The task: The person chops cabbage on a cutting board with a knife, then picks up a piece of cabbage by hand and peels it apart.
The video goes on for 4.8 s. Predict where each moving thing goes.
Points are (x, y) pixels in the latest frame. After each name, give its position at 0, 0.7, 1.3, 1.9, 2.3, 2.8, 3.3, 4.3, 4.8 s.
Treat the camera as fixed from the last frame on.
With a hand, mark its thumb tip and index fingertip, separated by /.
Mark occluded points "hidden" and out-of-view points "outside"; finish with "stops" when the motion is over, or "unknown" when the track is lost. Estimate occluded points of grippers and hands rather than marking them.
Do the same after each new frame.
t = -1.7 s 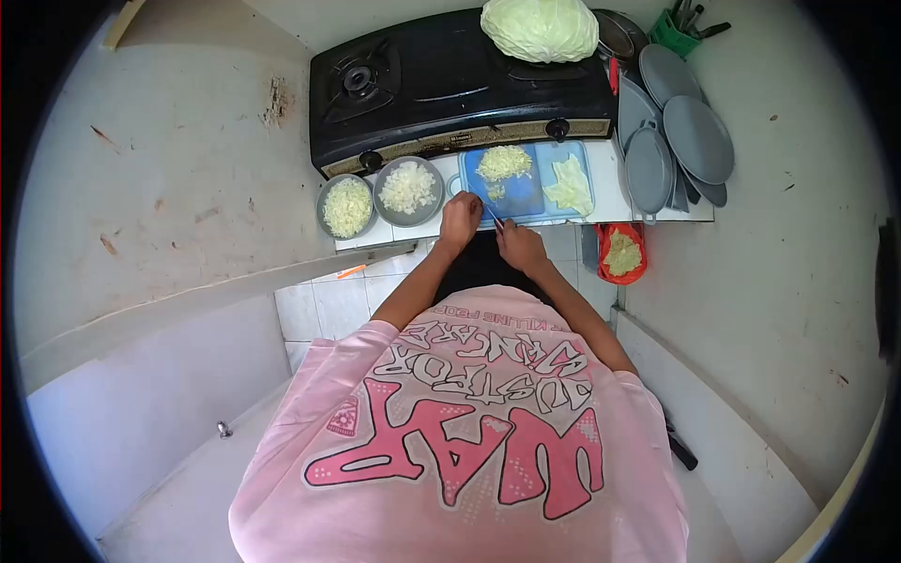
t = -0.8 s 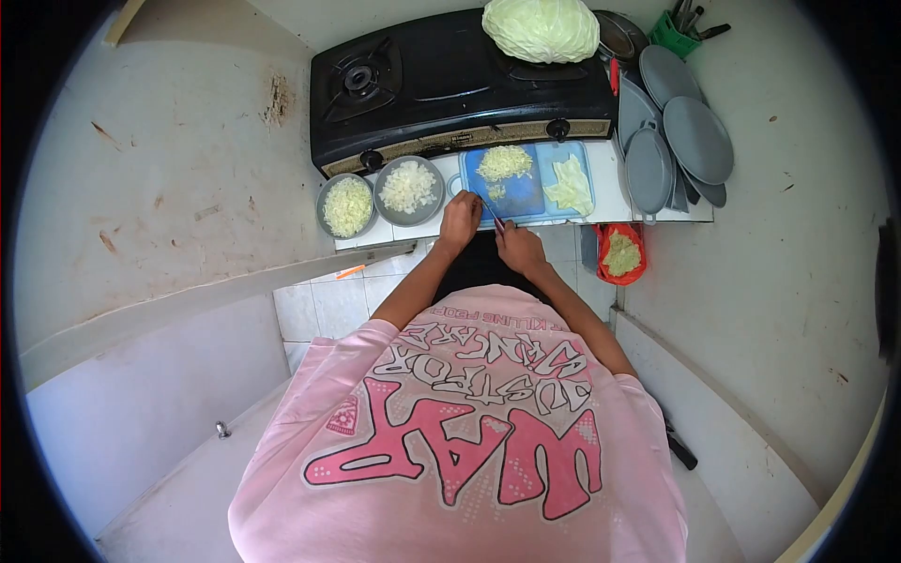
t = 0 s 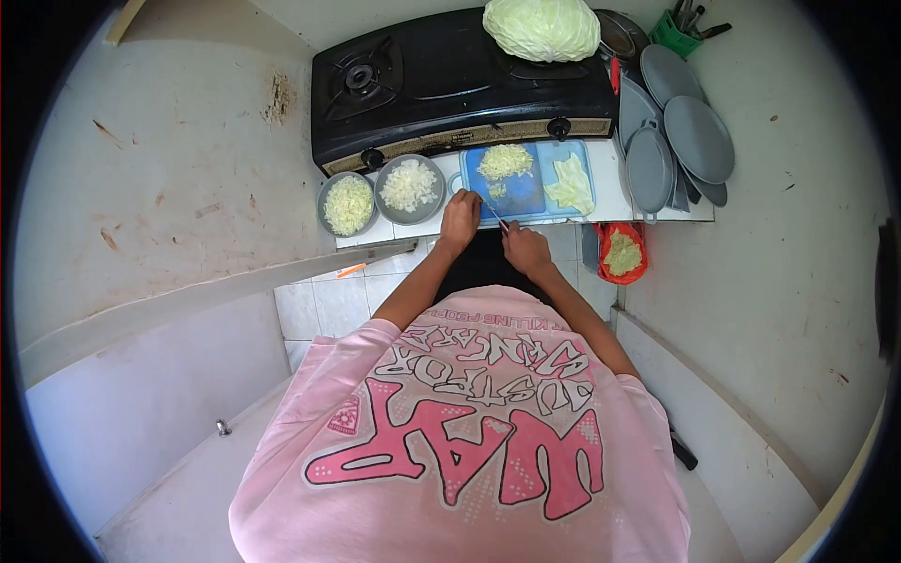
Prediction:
knife with dark red handle: (500, 220) (503, 199) (518, 218) (521, 174) (524, 173) (569, 234) (565, 280) (549, 187) (550, 179)
piece of cabbage leaf: hidden hidden hidden hidden hidden hidden (557, 188) (513, 160) (529, 164)
left hand: (477, 202)/(478, 200) (480, 201)/(480, 192) (468, 194)/(469, 185) (488, 193)/(496, 163) (477, 181)/(495, 153) (534, 183)/(550, 174) (553, 199)/(562, 193) (515, 159)/(514, 155) (528, 156)/(531, 155)
right hand: (505, 236)/(515, 234) (506, 214)/(518, 213) (520, 227)/(533, 227) (527, 185)/(539, 182) (537, 194)/(549, 192) (560, 246)/(566, 255) (551, 293)/(550, 303) (544, 210)/(557, 216) (557, 198)/(571, 204)

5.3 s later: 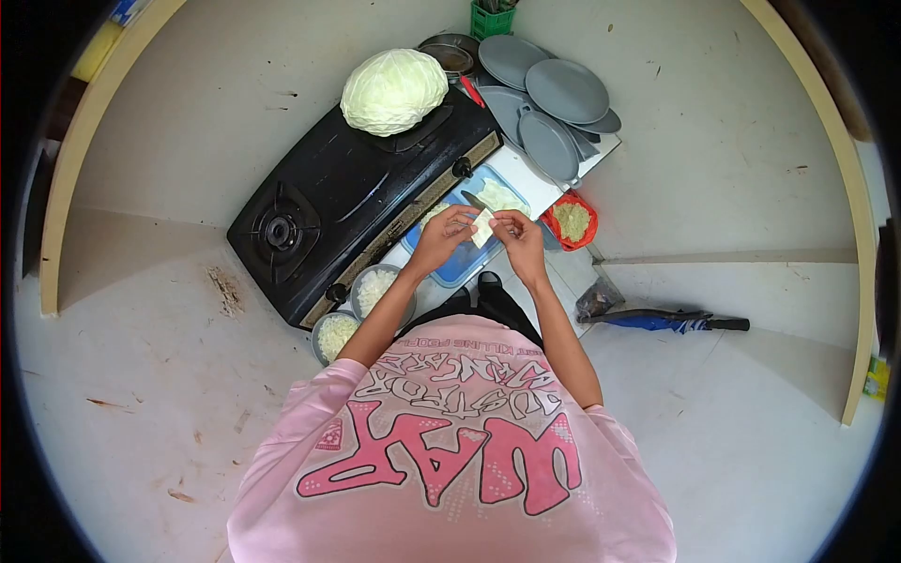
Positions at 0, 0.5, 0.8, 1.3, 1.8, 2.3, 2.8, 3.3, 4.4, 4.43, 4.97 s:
piece of cabbage leaf: (481, 228) (484, 231) (488, 234) (483, 231) (487, 230) (493, 224) (511, 206) (556, 195) (503, 224) (499, 225) (446, 253)
left hand: (477, 231)/(479, 214) (476, 228)/(476, 219) (479, 235)/(480, 223) (479, 235)/(476, 217) (487, 236)/(481, 213) (492, 233)/(490, 212) (509, 204)/(506, 194) (555, 200)/(552, 194) (511, 236)/(501, 225) (505, 238)/(495, 227) (451, 258)/(444, 252)
right hand: (491, 222)/(491, 218) (483, 247)/(498, 220) (484, 251)/(498, 225) (485, 250)/(490, 235) (494, 243)/(495, 238) (500, 234)/(512, 222) (523, 212)/(522, 203) (569, 193)/(566, 188) (514, 227)/(512, 221) (510, 228)/(508, 223) (460, 254)/(457, 253)

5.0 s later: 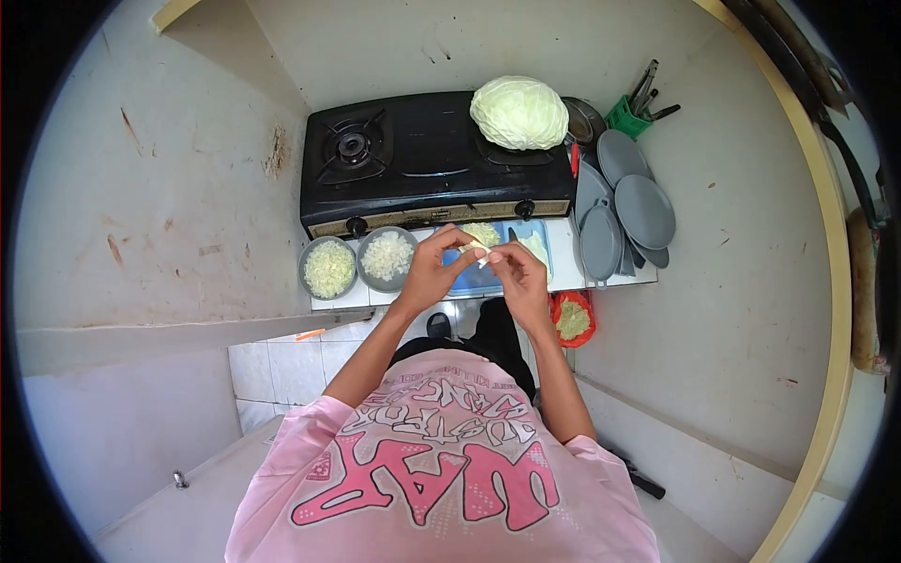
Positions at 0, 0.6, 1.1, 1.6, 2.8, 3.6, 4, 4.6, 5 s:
knife with dark red handle: (512, 238) (512, 238) (512, 238) (512, 238) (516, 263) (518, 260) (525, 260) (509, 284) (479, 281)
piece of cabbage leaf: (480, 249) (477, 226) (483, 214) (474, 218) (465, 268) (461, 274) (464, 279) (461, 267) (461, 265)
left hand: (481, 255)/(479, 247) (477, 238)/(477, 228) (483, 221)/(486, 213) (476, 226)/(477, 220) (466, 276)/(462, 269) (457, 281)/(461, 274) (457, 282)/(460, 276) (456, 272)/(460, 268) (456, 270)/(460, 268)
right hand: (490, 258)/(487, 256) (490, 236)/(486, 238) (494, 224)/(495, 220) (486, 230)/(478, 236) (511, 289)/(526, 283) (514, 291)/(528, 280) (520, 293)/(532, 284) (503, 305)/(502, 300) (481, 299)/(490, 302)

